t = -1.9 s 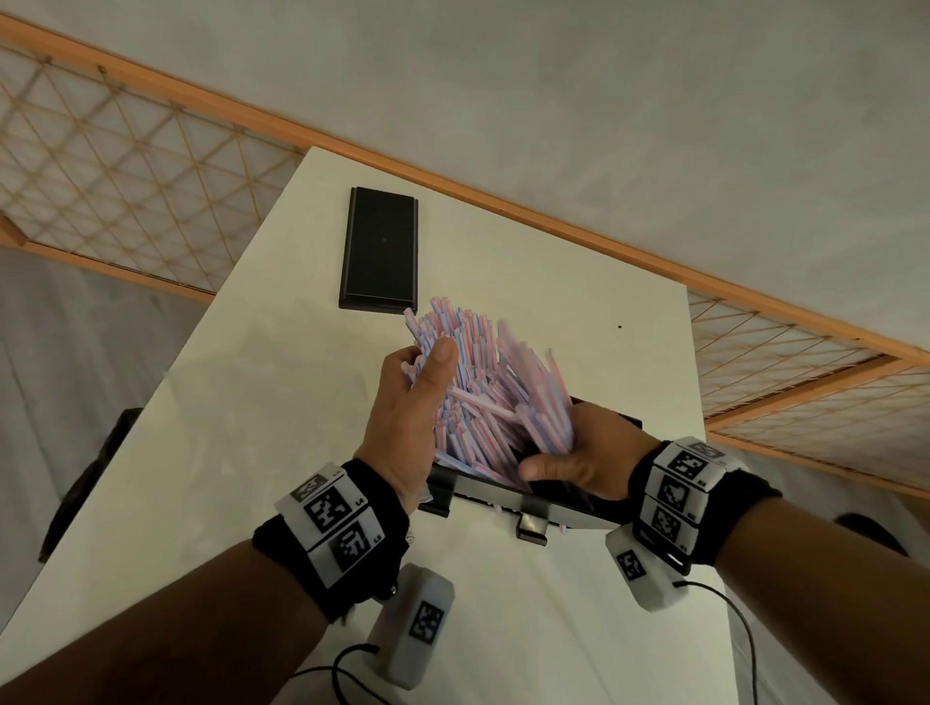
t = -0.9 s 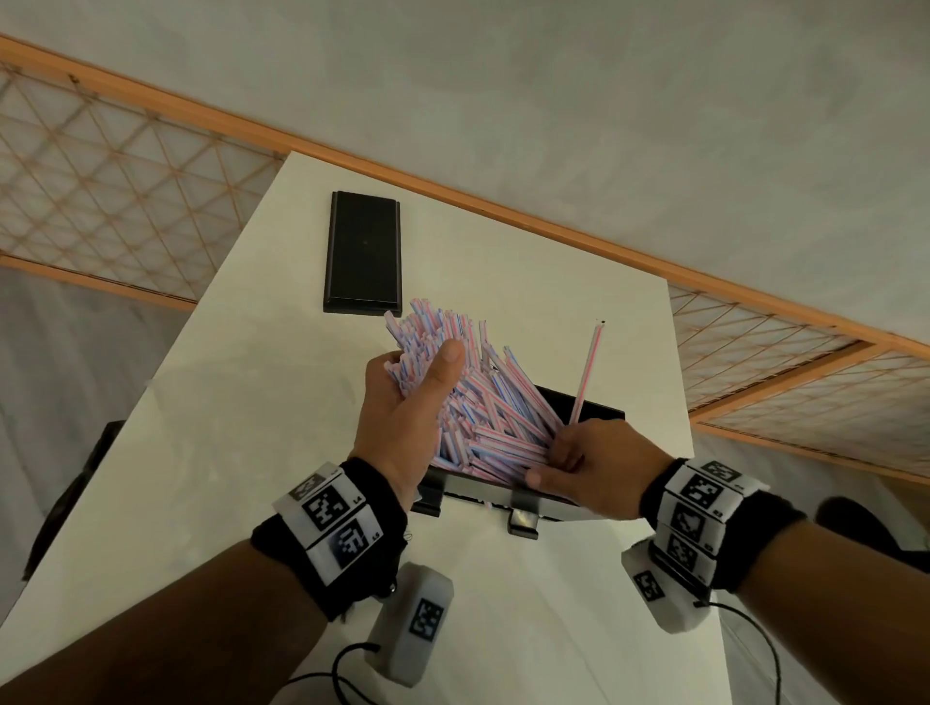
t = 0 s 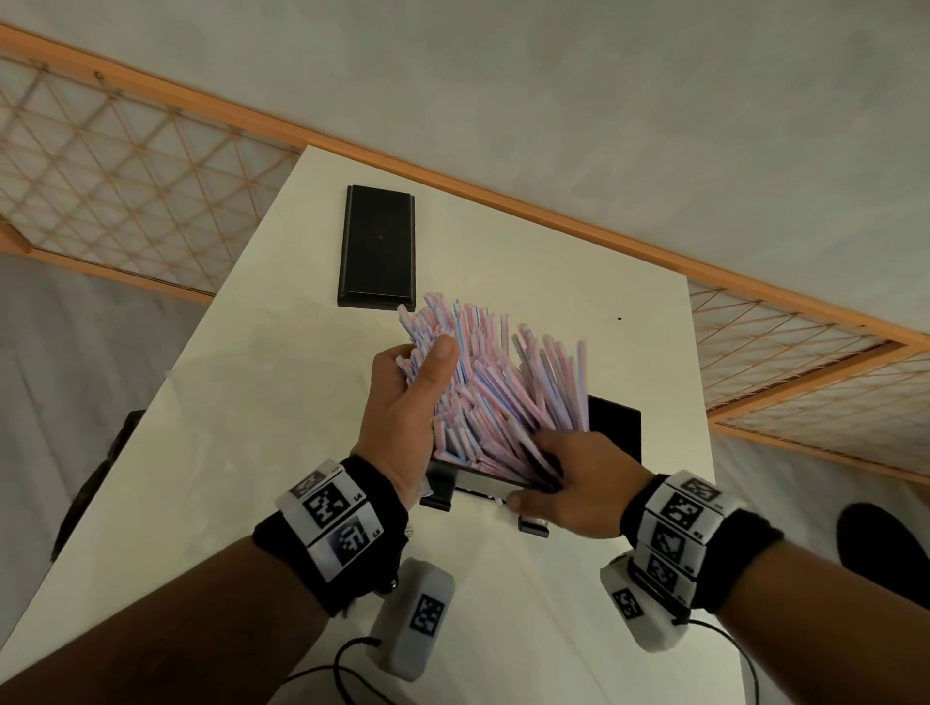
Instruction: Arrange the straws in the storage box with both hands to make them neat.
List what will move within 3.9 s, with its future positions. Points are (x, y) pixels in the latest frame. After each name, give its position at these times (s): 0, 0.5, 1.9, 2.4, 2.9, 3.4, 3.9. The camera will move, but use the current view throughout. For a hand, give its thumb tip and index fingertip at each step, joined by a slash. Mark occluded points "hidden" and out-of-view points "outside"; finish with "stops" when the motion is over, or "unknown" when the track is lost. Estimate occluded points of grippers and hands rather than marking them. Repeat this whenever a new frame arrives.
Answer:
left hand: (451, 339)/(436, 348) (445, 354)/(440, 350) (450, 340)/(439, 344) (437, 349)/(436, 349) (449, 324)/(438, 355) (454, 314)/(442, 349) (448, 321)/(443, 348)
right hand: (502, 497)/(528, 477) (483, 499)/(485, 464) (499, 513)/(518, 490) (481, 507)/(499, 464) (481, 508)/(519, 490) (494, 487)/(501, 453) (478, 472)/(485, 429)

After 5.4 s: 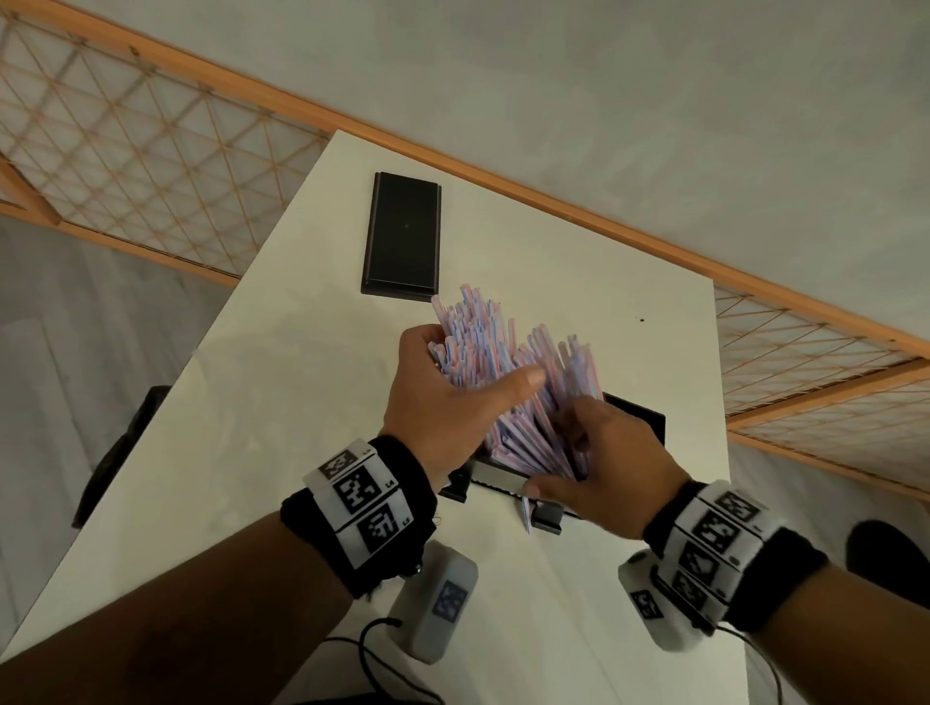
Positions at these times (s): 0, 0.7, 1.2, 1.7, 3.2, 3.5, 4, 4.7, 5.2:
left hand: (541, 371)/(477, 340) (524, 349)/(467, 338) (521, 345)/(467, 336) (542, 363)/(483, 351) (530, 356)/(472, 345) (527, 356)/(463, 334) (510, 350)/(467, 337) (517, 355)/(471, 349) (537, 362)/(461, 332)
right hand: (523, 489)/(560, 440) (502, 506)/(533, 492) (476, 493)/(514, 450) (505, 490)/(548, 463) (477, 458)/(505, 444) (521, 491)/(549, 462) (501, 508)/(520, 482) (464, 485)/(492, 467) (476, 477)/(524, 473)

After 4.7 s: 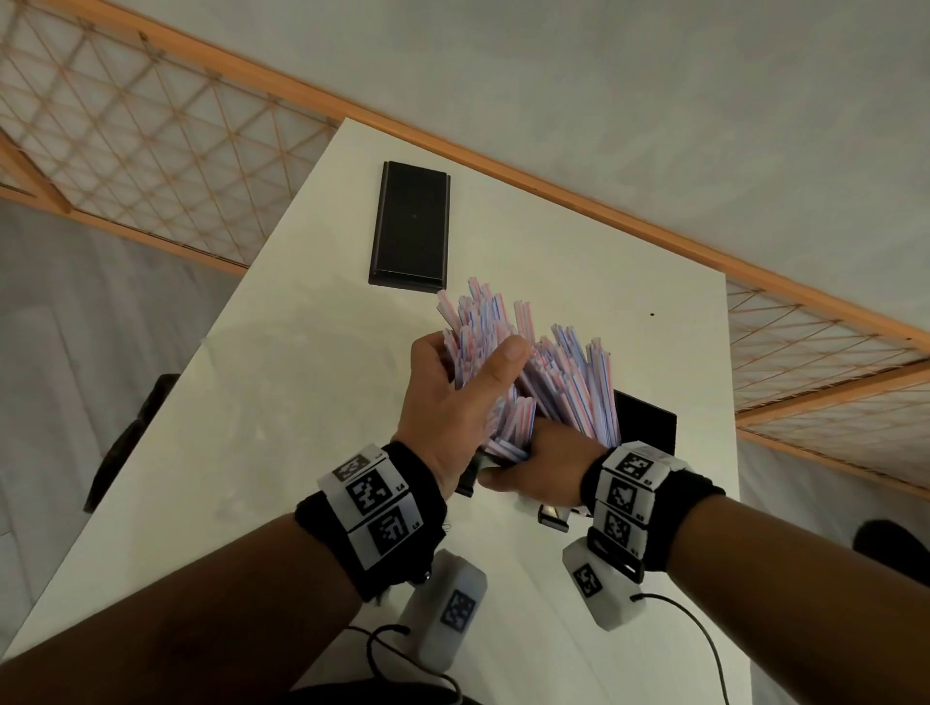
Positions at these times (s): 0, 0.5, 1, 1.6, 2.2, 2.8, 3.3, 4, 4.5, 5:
left hand: (527, 347)/(480, 341) (547, 356)/(470, 323) (539, 360)/(480, 334) (525, 350)/(470, 334) (553, 372)/(489, 342) (518, 349)/(480, 335) (492, 326)/(469, 337) (471, 321)/(469, 336) (506, 344)/(478, 347) (527, 339)/(488, 329)
right hand: (471, 478)/(499, 460) (483, 470)/(531, 466) (519, 497)/(550, 487) (494, 498)/(516, 450) (481, 472)/(519, 427) (555, 497)/(595, 492) (532, 495)/(561, 475) (490, 475)/(558, 477) (493, 476)/(501, 431) (529, 480)/(565, 460)

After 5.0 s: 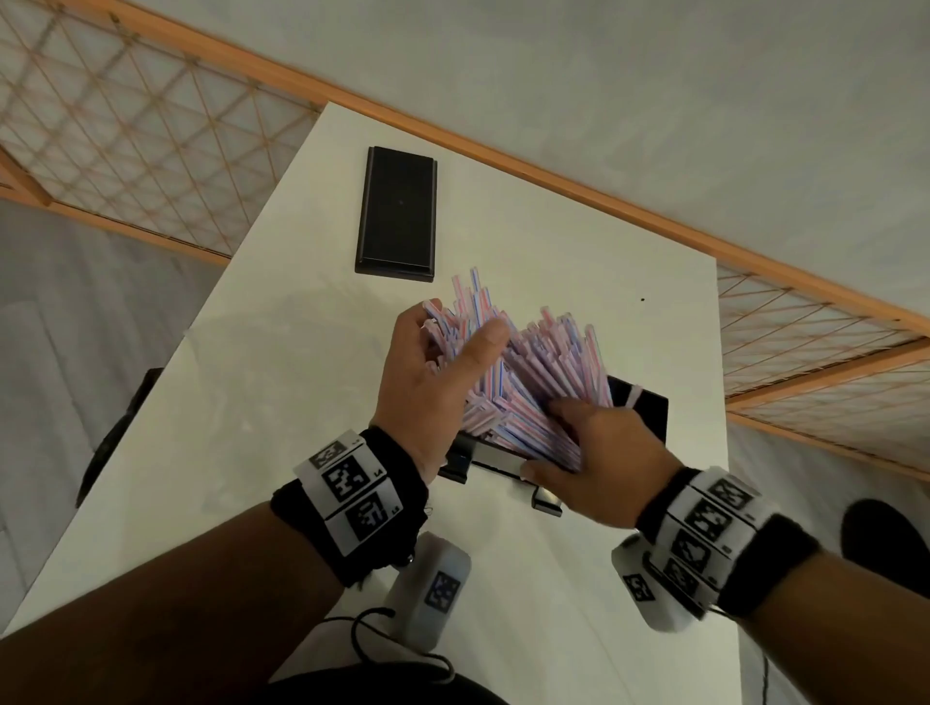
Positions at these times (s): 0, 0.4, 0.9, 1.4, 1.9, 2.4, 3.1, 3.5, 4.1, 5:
bunch of pink and blue striped straws: (517, 368) (520, 377) (521, 370) (512, 359) (522, 366) (561, 389) (561, 408) (536, 383) (519, 377) (531, 361)
left hand: (509, 323)/(472, 315) (482, 300)/(466, 322) (475, 315)/(455, 316) (543, 424)/(459, 340) (519, 413)/(493, 424) (610, 366)/(580, 371) (785, 255)/(714, 261) (580, 165)/(568, 194) (409, 300)/(472, 327) (520, 408)/(461, 336)
right hand: (516, 466)/(553, 445) (552, 477)/(585, 445) (483, 460)/(512, 409) (487, 470)/(535, 424) (530, 458)/(554, 414) (489, 403)/(513, 364) (577, 361)/(598, 414) (522, 396)/(574, 439) (520, 466)/(550, 464) (488, 470)/(527, 430)

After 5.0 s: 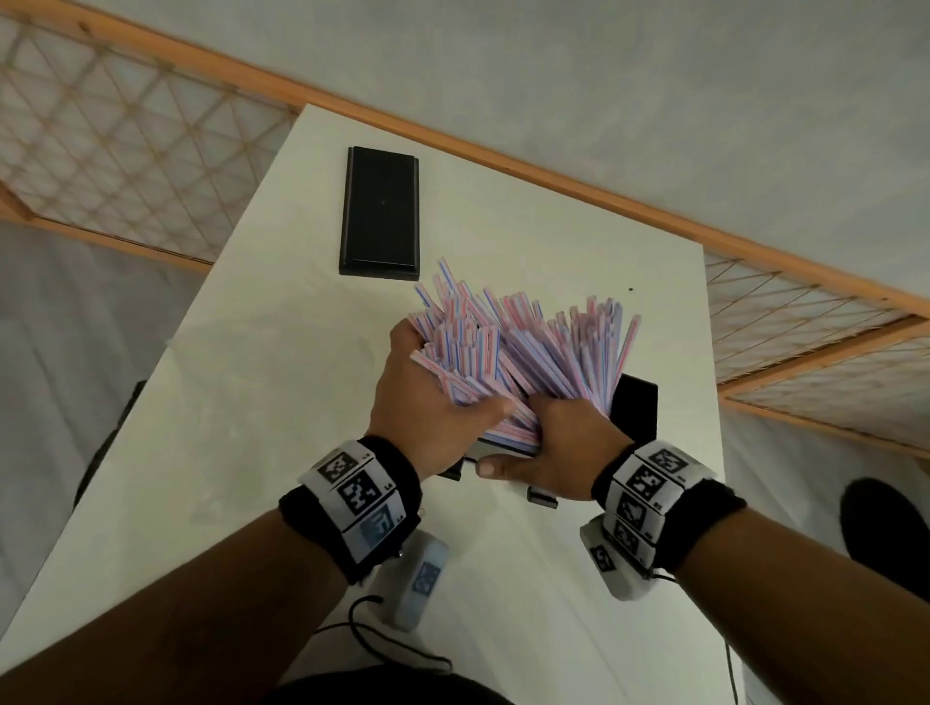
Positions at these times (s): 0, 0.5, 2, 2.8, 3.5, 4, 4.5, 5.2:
left hand: (506, 404)/(444, 334) (508, 356)/(433, 327) (512, 391)/(451, 349) (509, 393)/(445, 342) (489, 313)/(460, 325) (499, 335)/(443, 308) (493, 359)/(432, 311) (515, 339)/(456, 317)
right hand: (477, 467)/(517, 426) (491, 465)/(522, 453) (487, 463)/(513, 452) (523, 460)/(556, 437) (473, 460)/(508, 448) (462, 441)/(498, 420) (527, 482)/(582, 480) (485, 458)/(516, 440)

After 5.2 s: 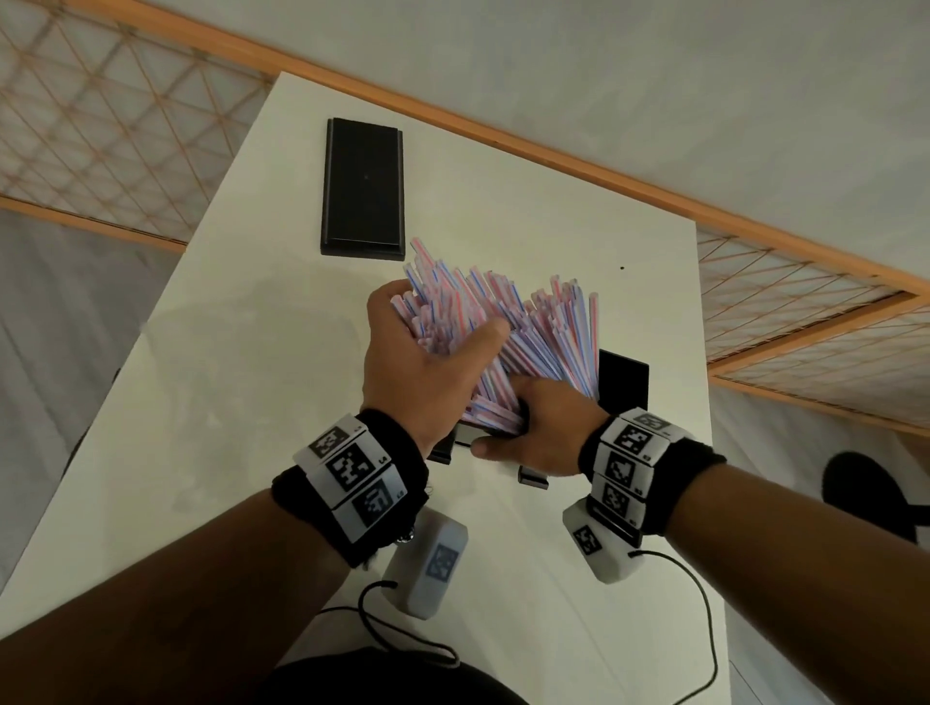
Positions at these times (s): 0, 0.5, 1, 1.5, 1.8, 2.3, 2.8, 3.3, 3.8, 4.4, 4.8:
left hand: (502, 320)/(440, 298) (521, 335)/(432, 283) (510, 348)/(423, 286) (456, 288)/(425, 285) (483, 294)/(429, 279) (487, 310)/(413, 271) (494, 330)/(411, 277) (448, 312)/(416, 287) (490, 322)/(416, 287) (514, 321)/(413, 269) (494, 342)/(399, 261)
right hand: (473, 443)/(504, 424) (457, 438)/(477, 406) (499, 448)/(521, 402) (473, 448)/(515, 439) (449, 451)/(497, 432) (454, 443)/(470, 407) (503, 447)/(526, 410) (486, 459)/(515, 440) (473, 456)/(481, 395) (458, 443)/(460, 375) (506, 454)/(518, 375)

